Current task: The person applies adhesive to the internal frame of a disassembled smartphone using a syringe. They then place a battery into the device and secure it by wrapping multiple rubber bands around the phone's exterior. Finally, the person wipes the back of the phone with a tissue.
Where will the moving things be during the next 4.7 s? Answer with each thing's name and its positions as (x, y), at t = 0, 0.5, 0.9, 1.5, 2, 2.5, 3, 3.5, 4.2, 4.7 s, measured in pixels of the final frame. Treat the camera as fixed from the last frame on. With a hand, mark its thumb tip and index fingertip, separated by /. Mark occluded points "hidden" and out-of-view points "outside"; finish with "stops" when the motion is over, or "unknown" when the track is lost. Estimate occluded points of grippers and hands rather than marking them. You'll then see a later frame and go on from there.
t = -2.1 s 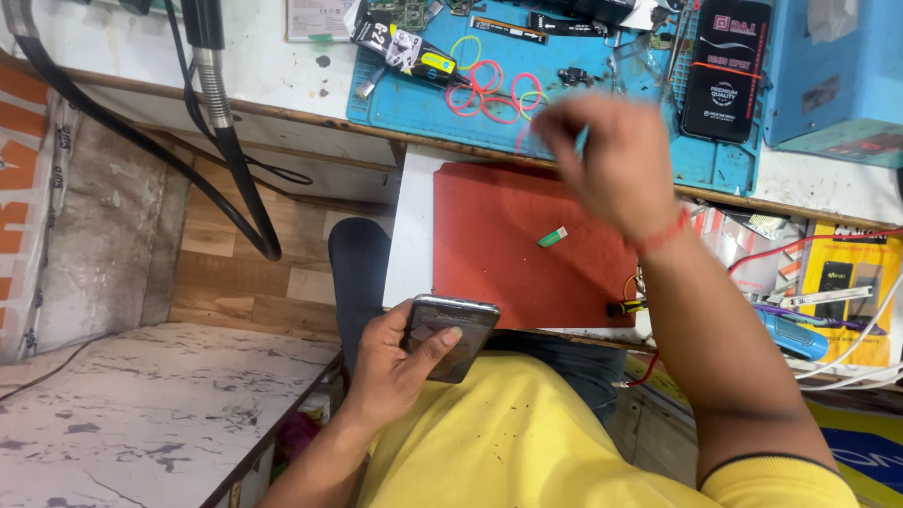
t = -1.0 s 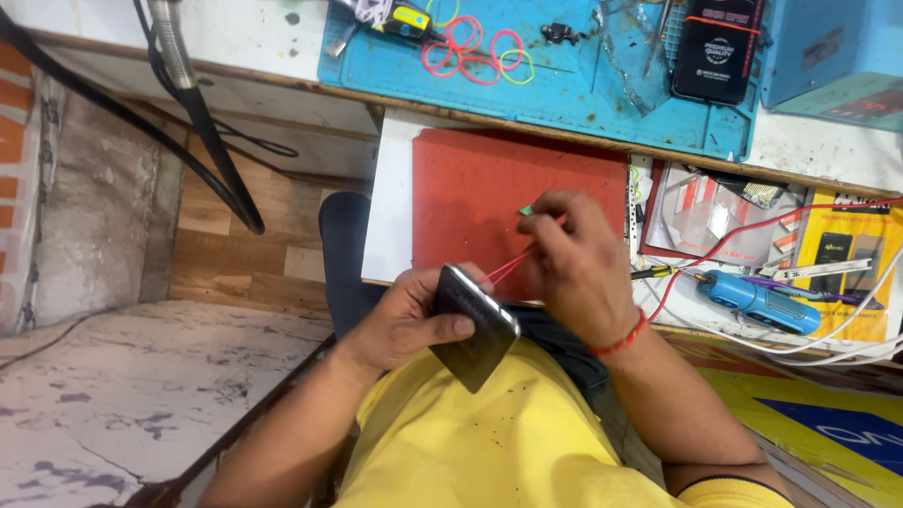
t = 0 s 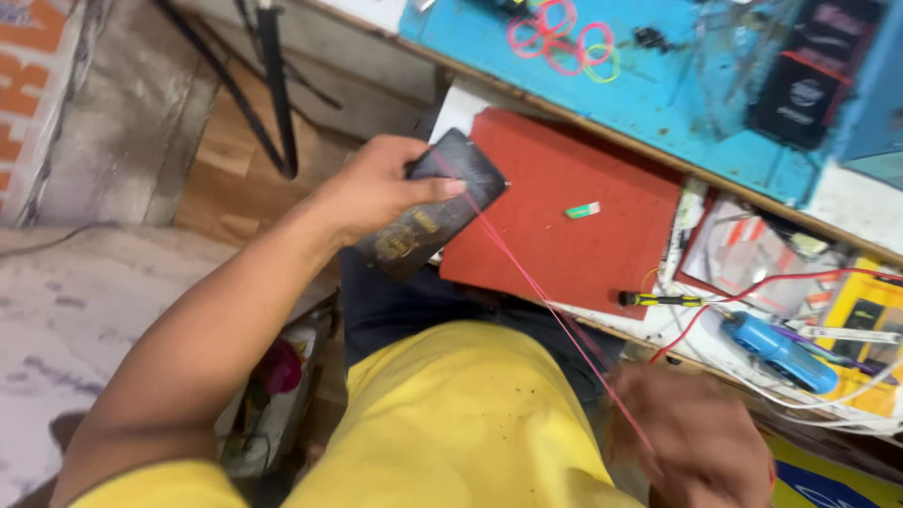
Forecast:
black smartphone with gold Crown LCD print: (430, 209) (511, 263) (464, 279) (461, 284) (476, 311) (470, 283) (463, 274) (495, 238) (502, 253) (451, 252)
pink rubber band: (522, 271) (511, 249) (492, 257) (489, 253) (514, 295) (509, 248) (496, 229) (420, 255) (436, 278) (447, 294)
pink rubber band: (564, 56) (564, 56) (564, 56) (564, 56) (564, 56) (564, 56) (564, 56) (564, 56) (564, 56) (534, 6)
left hand: (462, 188)/(463, 183) (511, 268)/(507, 240) (495, 272)/(488, 258) (489, 272)/(491, 263) (502, 311)/(474, 304) (496, 276)/(482, 266) (489, 251)/(489, 233) (449, 249)/(448, 218) (503, 266)/(512, 248) (457, 244)/(465, 237)
right hand: (635, 460)/(622, 438) (540, 282)/(546, 198) (525, 278)/(527, 235) (531, 280)/(526, 246) (499, 251)/(502, 266) (536, 238)/(518, 217) (536, 252)/(537, 221) (549, 242)/(577, 194) (526, 257)/(528, 231) (533, 27)/(540, 12)

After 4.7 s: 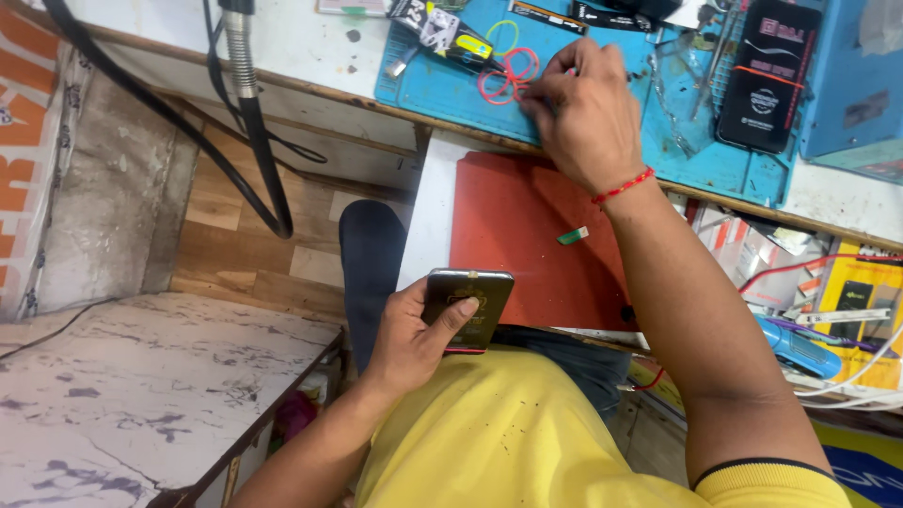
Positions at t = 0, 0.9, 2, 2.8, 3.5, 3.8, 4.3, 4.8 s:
black smartphone with gold Crown LCD print: (464, 310) (419, 318) (480, 373) (483, 363) (499, 384) (500, 356) (515, 311) (448, 272)
pink rubber band: (463, 351) (391, 372) (417, 400) (456, 424) (451, 428) (460, 412) (556, 256) (458, 215)
pink rubber band: (525, 90) (574, 288) (517, 358) (506, 314) (545, 346) (530, 310) (470, 367) (443, 337)
left hand: (469, 303)/(476, 294) (438, 310)/(452, 296) (513, 382)/(496, 357) (503, 336)/(516, 318) (533, 377)/(510, 374) (521, 337)/(511, 334) (479, 337)/(495, 312) (437, 298)/(455, 278)
right hand: (525, 103)/(531, 90) (839, 296)/(722, 258) (521, 359)/(522, 321) (553, 334)/(549, 316) (504, 304)/(525, 318) (527, 272)/(514, 275) (552, 271)/(544, 225) (515, 80)/(515, 70)

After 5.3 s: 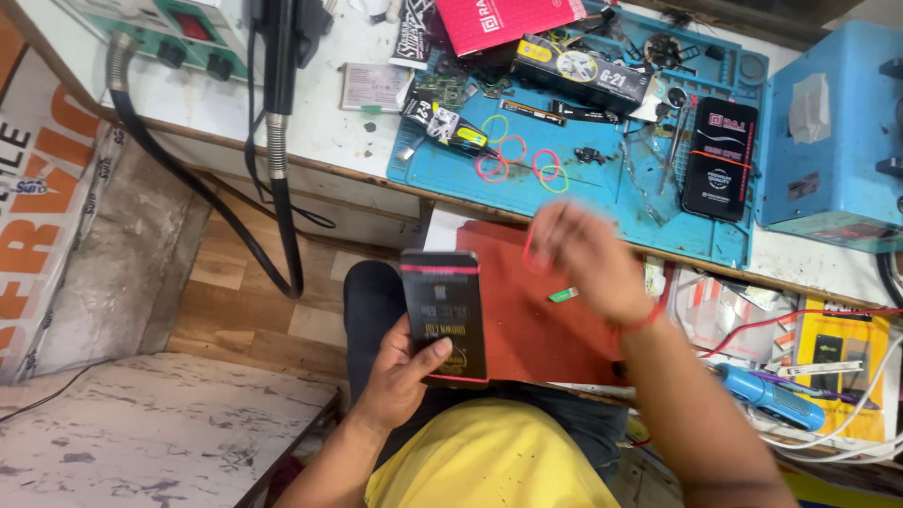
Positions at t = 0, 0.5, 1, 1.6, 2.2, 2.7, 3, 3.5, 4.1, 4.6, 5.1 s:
black smartphone with gold Crown LCD print: (446, 317) (487, 356) (504, 376) (516, 424) (488, 286) (543, 381) (527, 369) (527, 331) (568, 320) (498, 327) (456, 318)
pink rubber band: (439, 268) (479, 302) (499, 317) (533, 380) (519, 239) (526, 251) (530, 259) (537, 272) (589, 270) (496, 269) (445, 264)
pink rubber band: (456, 378) (499, 419) (509, 443) (486, 485) (454, 349) (477, 368) (492, 379) (517, 399) (545, 388) (500, 393) (465, 376)
pink rubber band: (536, 247) (521, 352) (546, 360) (574, 369) (577, 400) (557, 383) (540, 358) (528, 330) (564, 324) (500, 326) (460, 313)
left hand: (446, 343)/(452, 322) (492, 373)/(501, 352) (506, 392)/(510, 381) (501, 433)/(516, 405) (487, 311)/(489, 296) (533, 402)/(534, 377) (542, 385)/(544, 352) (522, 345)/(533, 332) (547, 345)/(535, 304) (498, 325)/(504, 302) (451, 304)/(458, 293)
right hand: (542, 230)/(534, 236) (517, 352)/(510, 348) (527, 372)/(519, 356) (573, 356)/(570, 350) (638, 454)/(666, 359) (569, 419)/(556, 367) (560, 361)/(561, 324) (543, 367)/(574, 345) (611, 294)/(589, 265) (543, 251)/(533, 234) (522, 151)/(530, 144)

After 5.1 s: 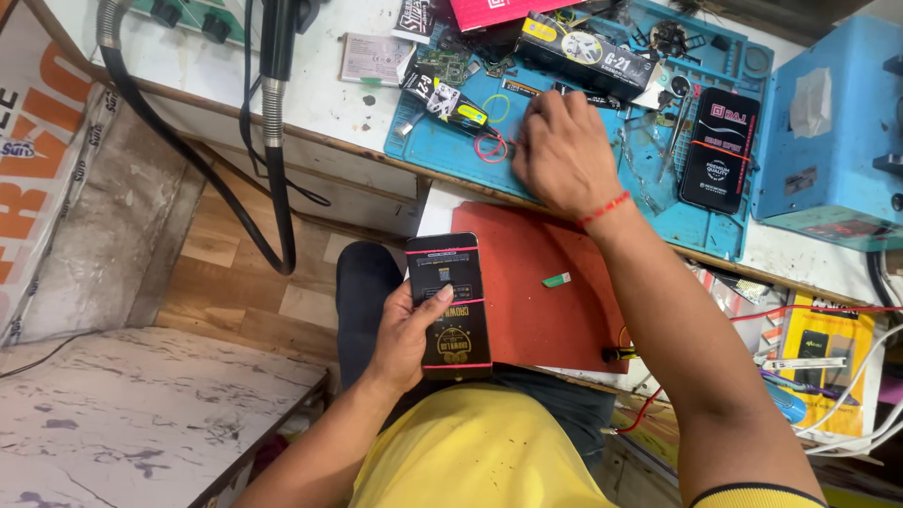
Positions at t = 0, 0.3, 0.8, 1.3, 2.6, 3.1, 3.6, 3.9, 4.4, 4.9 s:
black smartphone with gold Crown LCD print: (450, 306) (481, 326) (352, 345) (495, 278) (431, 315) (474, 335) (449, 388) (428, 332) (505, 255) (515, 283)
pink rubber band: (442, 251) (470, 274) (336, 284) (471, 222) (447, 373) (487, 399) (437, 449) (424, 397) (523, 324) (548, 348)
pink rubber band: (457, 365) (491, 391) (367, 421) (520, 338) (415, 264) (465, 283) (461, 339) (440, 273) (490, 195) (488, 228)
pink rubber band: (454, 302) (490, 330) (355, 348) (500, 270) (439, 325) (486, 350) (451, 412) (438, 351) (517, 264) (520, 297)
orange rubber band: (509, 147) (527, 213) (562, 345) (533, 293) (420, 313) (480, 333) (498, 315) (509, 304) (529, 285) (535, 312)
yellow-green rubber band: (495, 109) (495, 109) (495, 109) (495, 109) (508, 104) (532, 227) (557, 352) (601, 339) (545, 261) (538, 287)
left hand: (446, 292)/(454, 281) (474, 317)/(485, 297) (378, 344)/(394, 310) (488, 259)/(489, 249) (425, 310)/(434, 295) (474, 329)/(488, 296) (441, 380)/(455, 324) (433, 325)/(442, 281) (516, 243)/(514, 225) (485, 263)/(527, 245)
right hand: (524, 138)/(533, 131) (525, 298)/(525, 298) (806, 350)/(724, 340) (542, 362)/(541, 355) (515, 117)/(513, 110) (519, 310)/(518, 309) (616, 346)/(611, 342) (838, 368)/(735, 370) (550, 349)/(553, 331) (543, 366)/(569, 357)

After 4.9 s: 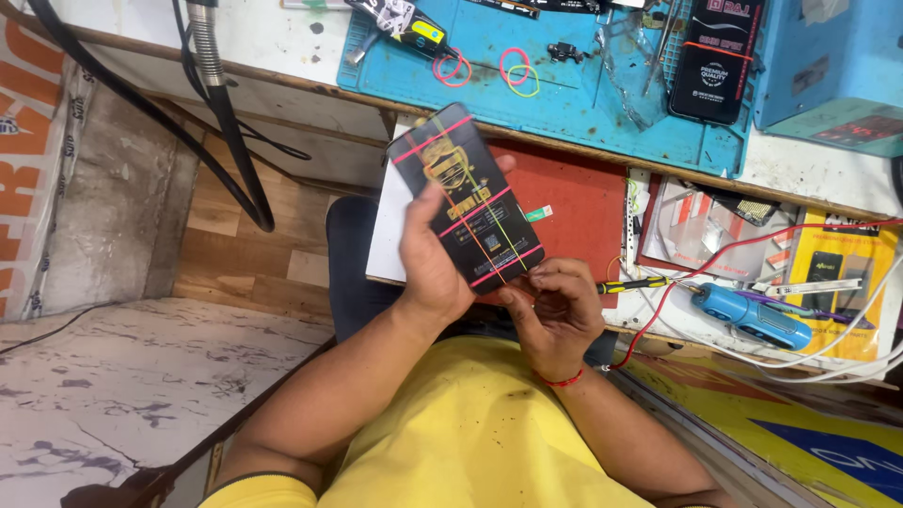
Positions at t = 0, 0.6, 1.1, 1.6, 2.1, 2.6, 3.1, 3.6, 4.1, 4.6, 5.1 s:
black smartphone with gold Crown LCD print: (466, 199) (450, 197) (496, 314) (501, 318) (460, 294) (467, 292) (473, 252) (486, 263) (473, 268) (469, 279) (472, 268)
pink rubber band: (505, 264) (498, 256) (487, 371) (484, 373) (472, 355) (477, 355) (476, 316) (474, 327) (476, 332) (472, 345) (483, 335)
pink rubber band: (430, 140) (407, 141) (502, 262) (513, 264) (452, 229) (462, 230) (468, 195) (485, 210) (468, 211) stops
pink rubber band: (473, 213) (460, 208) (492, 331) (499, 334) (460, 307) (467, 307) (477, 270) (485, 282) (476, 286) (471, 293) (477, 284)
orange rubber band: (460, 206) (451, 223) (477, 308) (485, 308) (448, 285) (455, 285) (457, 252) (464, 263) (454, 266) (449, 276) (454, 268)
yellow-green rubber band: (484, 196) (463, 189) (512, 305) (516, 312) (475, 283) (484, 284) (486, 246) (491, 259) (485, 262) (479, 274) (485, 263)
left hand: (429, 178)/(477, 158) (369, 178)/(487, 156) (443, 250)/(539, 276) (450, 251)/(538, 274) (406, 228)/(498, 250) (410, 226)/(508, 260) (410, 209)/(503, 220) (425, 218)/(496, 221) (408, 216)/(514, 229) (406, 219)/(515, 239) (399, 222)/(506, 226)
right hand: (510, 289)/(535, 277) (490, 295)/(507, 282) (535, 201)/(521, 236) (544, 218)/(507, 234) (536, 283)/(519, 274) (525, 288)/(510, 278) (537, 286)/(538, 260) (499, 292)/(528, 231) (540, 269)/(530, 253) (534, 281)/(520, 266) (544, 275)/(540, 250)

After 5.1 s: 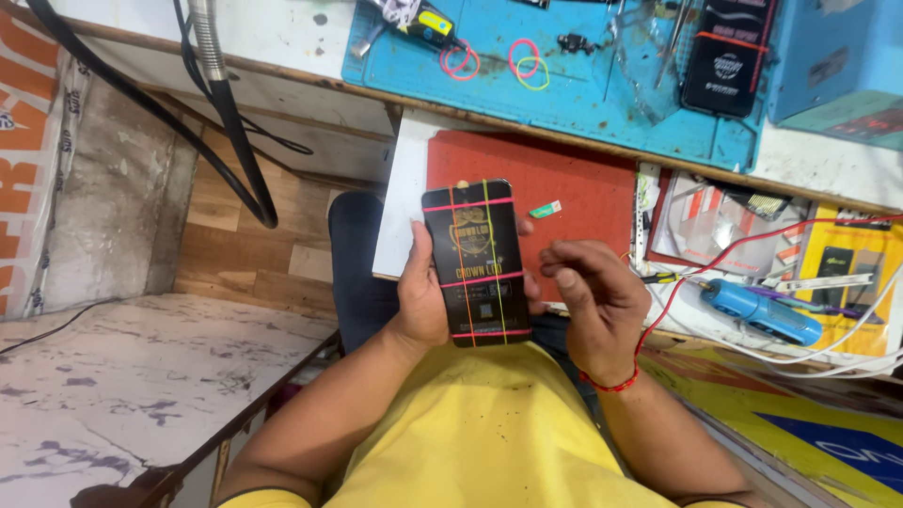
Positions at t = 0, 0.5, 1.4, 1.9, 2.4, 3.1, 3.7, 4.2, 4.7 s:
black smartphone with gold Crown LCD print: (477, 262) (519, 203) (551, 197) (552, 199) (537, 198) stops
pink rubber band: (491, 334) hidden hidden hidden (605, 244) hidden hidden hidden hidden
pink rubber band: (467, 205) (492, 169) (503, 181) (505, 183) (493, 183) stops
pink rubber band: (481, 279) (534, 217) (562, 199) (563, 201) (550, 218) (550, 218) (550, 218) hidden hidden
orange rubber band: (461, 265) (507, 210) hidden hidden hidden hidden hidden hidden hidden
yellow-green rubber band: (495, 261) (527, 194) hidden hidden hidden hidden hidden hidden hidden
crumpled white tissue: hidden hidden hidden outside outside (466, 52) (520, 127) (488, 139) outside
left hand: (405, 217)/(516, 222) (456, 212)/(502, 190) outside outside outside (380, 23)/outside outside outside outside
right hand: (554, 274)/(550, 247) (529, 271)/(557, 171) (574, 218)/(572, 167) (587, 160)/(593, 125) (656, 15)/outside (489, 55)/(490, 37) (527, 135)/(530, 109) (506, 149)/(502, 124) outside

